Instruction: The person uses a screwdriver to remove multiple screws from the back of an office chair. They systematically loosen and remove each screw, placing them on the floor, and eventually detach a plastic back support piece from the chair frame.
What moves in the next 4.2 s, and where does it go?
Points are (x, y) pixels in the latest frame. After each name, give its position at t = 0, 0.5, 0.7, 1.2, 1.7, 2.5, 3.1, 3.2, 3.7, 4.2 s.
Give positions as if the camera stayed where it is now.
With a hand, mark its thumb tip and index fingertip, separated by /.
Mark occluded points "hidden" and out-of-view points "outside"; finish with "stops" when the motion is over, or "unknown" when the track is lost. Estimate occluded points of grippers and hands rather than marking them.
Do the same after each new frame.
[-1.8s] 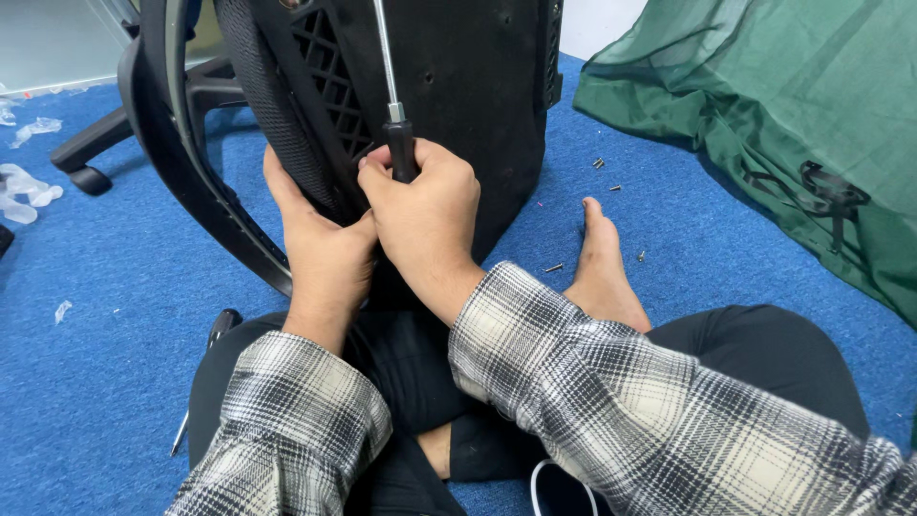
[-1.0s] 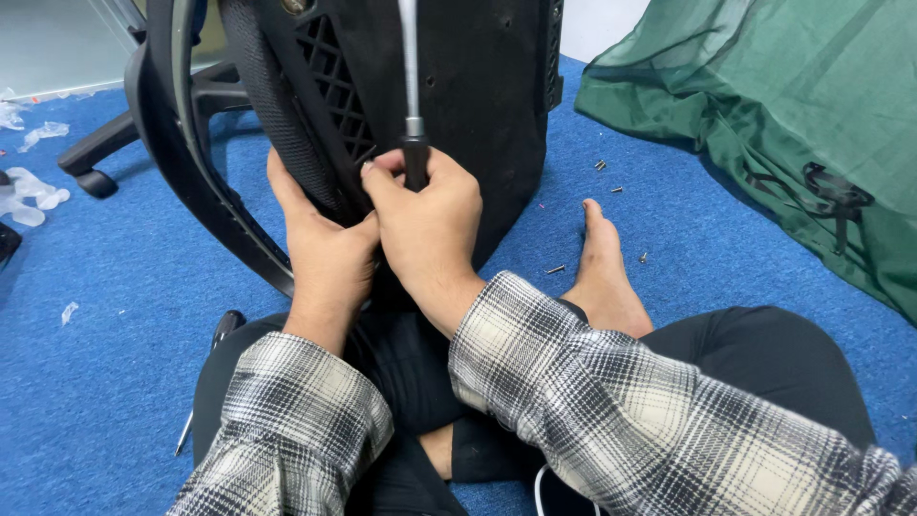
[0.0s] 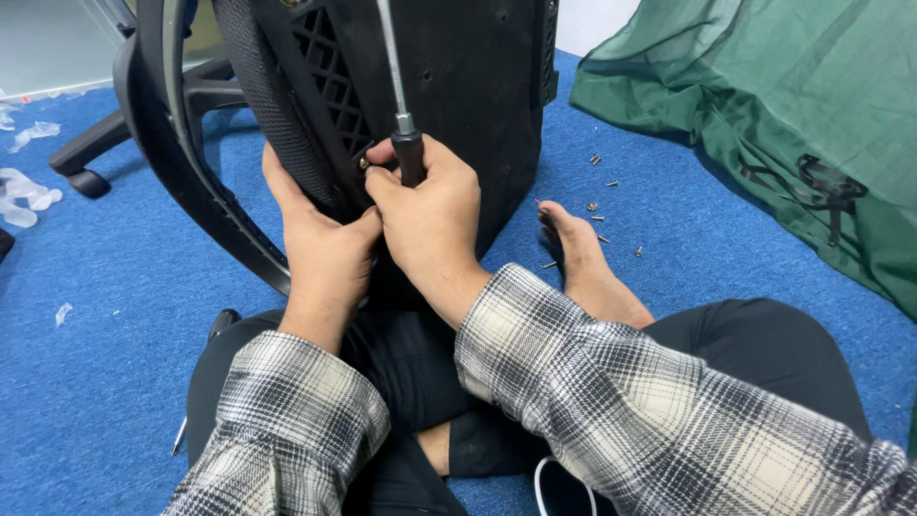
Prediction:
black-handled flathead screwdriver: (404, 123) (408, 124) (408, 124) (402, 124) (416, 121) (400, 145) (398, 163) (398, 159) (378, 180) (378, 173)
right hand: (370, 166)/(371, 161) (372, 163)/(376, 159) (370, 164)/(378, 171) (369, 164)/(380, 171) (368, 166)/(372, 156) (382, 190)/(378, 162) (381, 200)/(375, 158) (389, 192)/(380, 157) (377, 206)/(373, 151) (376, 201)/(374, 153)

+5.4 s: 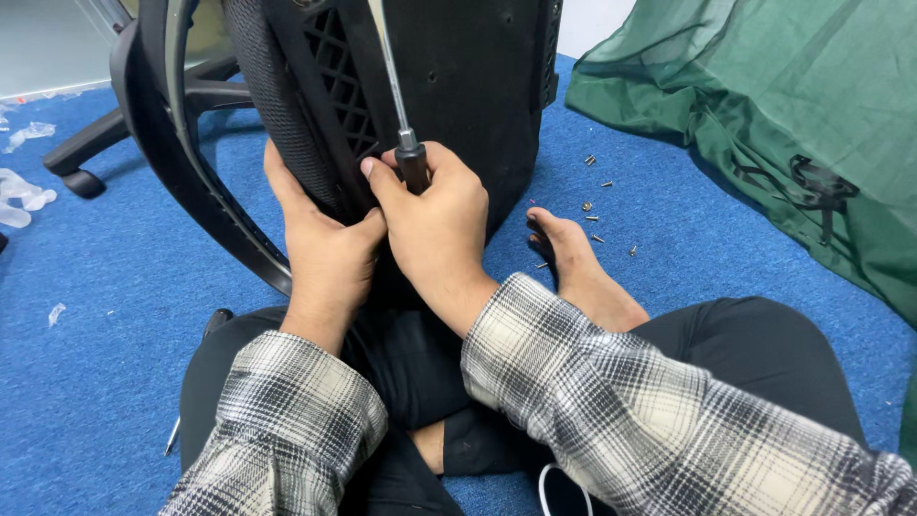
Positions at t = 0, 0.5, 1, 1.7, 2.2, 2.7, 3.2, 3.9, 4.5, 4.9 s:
black-handled flathead screwdriver: (407, 139) (406, 133) (409, 135) (400, 144) (402, 138) (414, 136) (416, 141) (416, 145) (426, 152) (416, 150)
right hand: (370, 162)/(390, 168) (369, 165)/(381, 174) (369, 172)/(388, 161) (364, 179)/(393, 159) (369, 171)/(383, 164) (370, 174)/(385, 152) (372, 173)/(385, 181) (376, 172)/(391, 186) (379, 178)/(394, 178) (375, 167)/(389, 189)

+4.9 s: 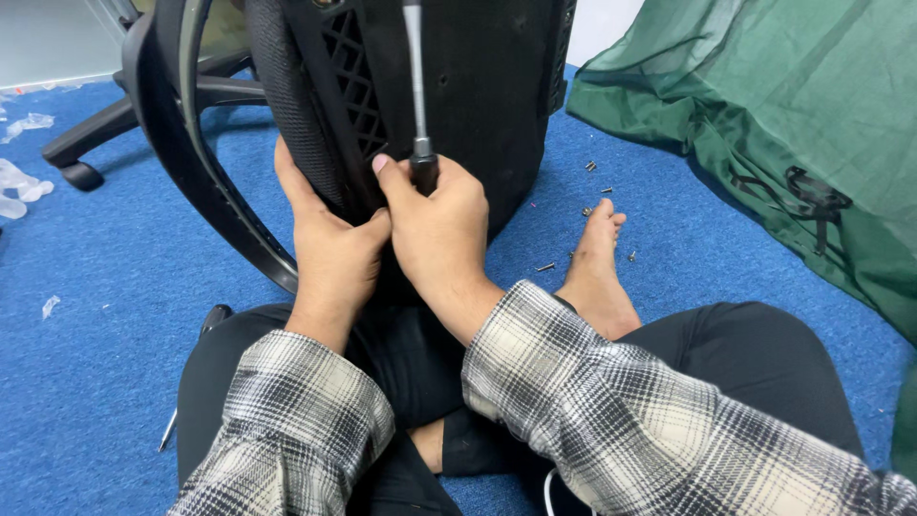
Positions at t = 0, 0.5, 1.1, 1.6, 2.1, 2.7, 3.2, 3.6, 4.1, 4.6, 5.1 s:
black-handled flathead screwdriver: (423, 148) (428, 147) (426, 145) (427, 144) (433, 137) (441, 136) (471, 136) (581, 206) (543, 255) (466, 284) (472, 278)
black office chair seat with armrest: (413, 109) (414, 110) (409, 111) (409, 105) (407, 102) (408, 109) (407, 107) (413, 111) (403, 134) (400, 139) (397, 145)
small metal screw: (385, 167) (382, 166) (378, 165) (378, 165) (377, 164) (380, 164) (420, 159) (530, 217) (508, 257) stops
left hand: (395, 206)/(289, 117) (399, 195)/(288, 118) (394, 196)/(286, 120) (390, 207)/(288, 120) (394, 208)/(286, 121) (390, 210)/(287, 117) (387, 212)/(283, 118) (401, 217)/(301, 128) (396, 247)/(320, 152) (387, 247)/(290, 149) (388, 246)/(291, 153)
right hand: (382, 163)/(395, 186) (377, 170)/(393, 181) (370, 167)/(388, 175) (382, 157)/(388, 181) (380, 142)/(393, 184) (383, 163)/(394, 180) (416, 166)/(436, 177) (544, 199)/(557, 212) (537, 293)/(546, 259) (498, 307)/(472, 279) (503, 311)/(483, 269)

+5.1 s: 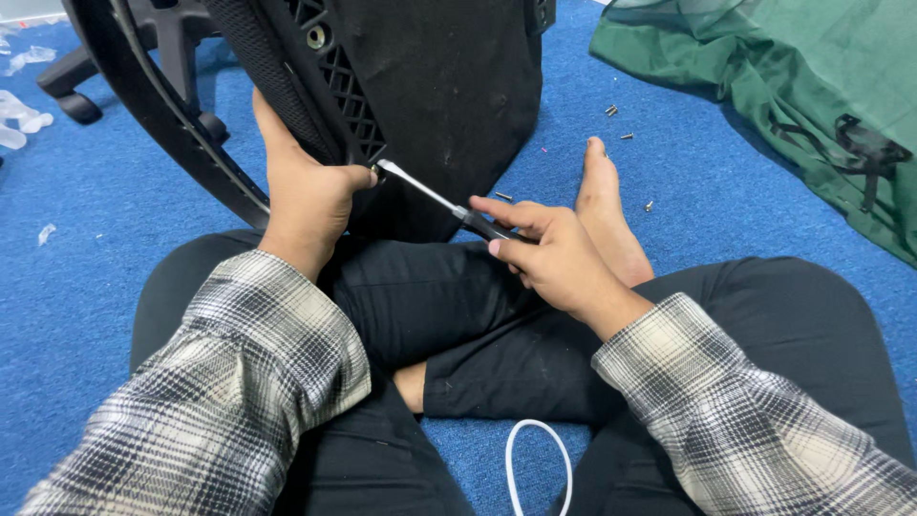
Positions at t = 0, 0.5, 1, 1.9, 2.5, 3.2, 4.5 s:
black office chair seat with armrest: (384, 60) (395, 70) (391, 72) (398, 77) (396, 68) (392, 65) (397, 71)
left hand: (373, 176)/(269, 65) (372, 179)/(275, 71) (369, 178)/(290, 76) (373, 179)/(290, 76) (374, 176)/(284, 71) stops
right hand: (494, 252)/(476, 207) (493, 249)/(476, 220) (484, 234)/(469, 223) (492, 235)/(476, 225) (491, 231)/(479, 223) (472, 212)/(472, 241) (484, 225)/(473, 246)

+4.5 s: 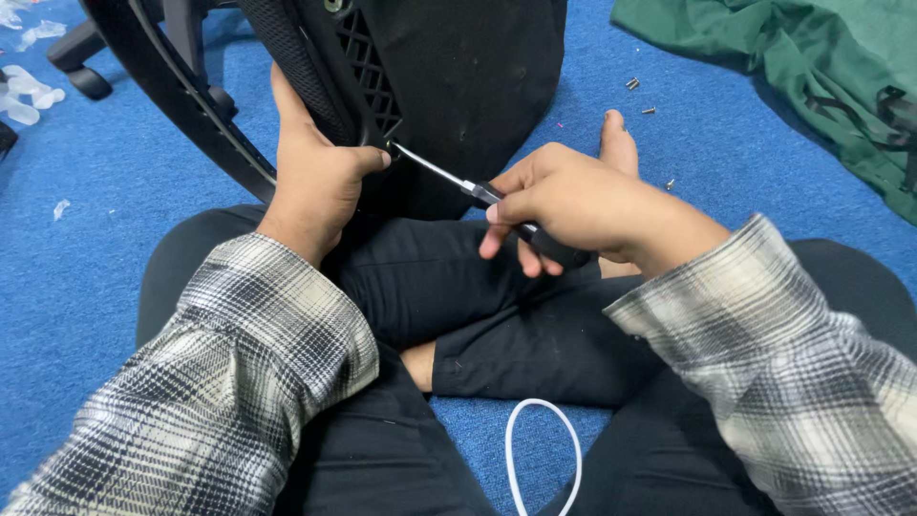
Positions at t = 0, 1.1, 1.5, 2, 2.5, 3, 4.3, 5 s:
right hand: (497, 208)/(484, 231) (500, 195)/(511, 191) (496, 221)/(500, 231) (504, 175)/(486, 191) (485, 204)/(479, 205) (483, 230)/(472, 184) (511, 217)/(497, 202) (507, 207)/(501, 216)

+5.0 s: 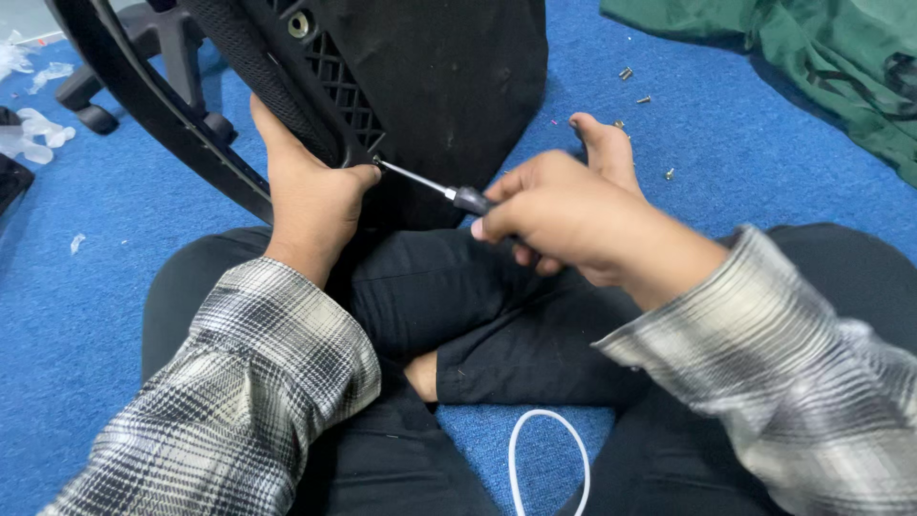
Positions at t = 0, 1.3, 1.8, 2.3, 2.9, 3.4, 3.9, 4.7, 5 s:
black-handled flathead screwdriver: (458, 196) (468, 184) (468, 162) (457, 167) (468, 165) (466, 154) (470, 161) (481, 215) (410, 254)
left hand: (372, 170)/(255, 73) (368, 170)/(255, 77) (368, 169)/(255, 73) (366, 166)/(254, 72) (368, 167)/(256, 71) (366, 167)/(257, 76) (367, 173)/(255, 76) (370, 176)/(262, 77) (355, 154)/(268, 76)
right hand: (499, 215)/(495, 224) (524, 184)/(497, 182) (501, 139)/(505, 119) (482, 184)/(492, 105) (511, 159)/(521, 127) (506, 153)/(515, 109) (521, 141)/(545, 99) (499, 129)/(492, 138) (396, 168)/(391, 142)

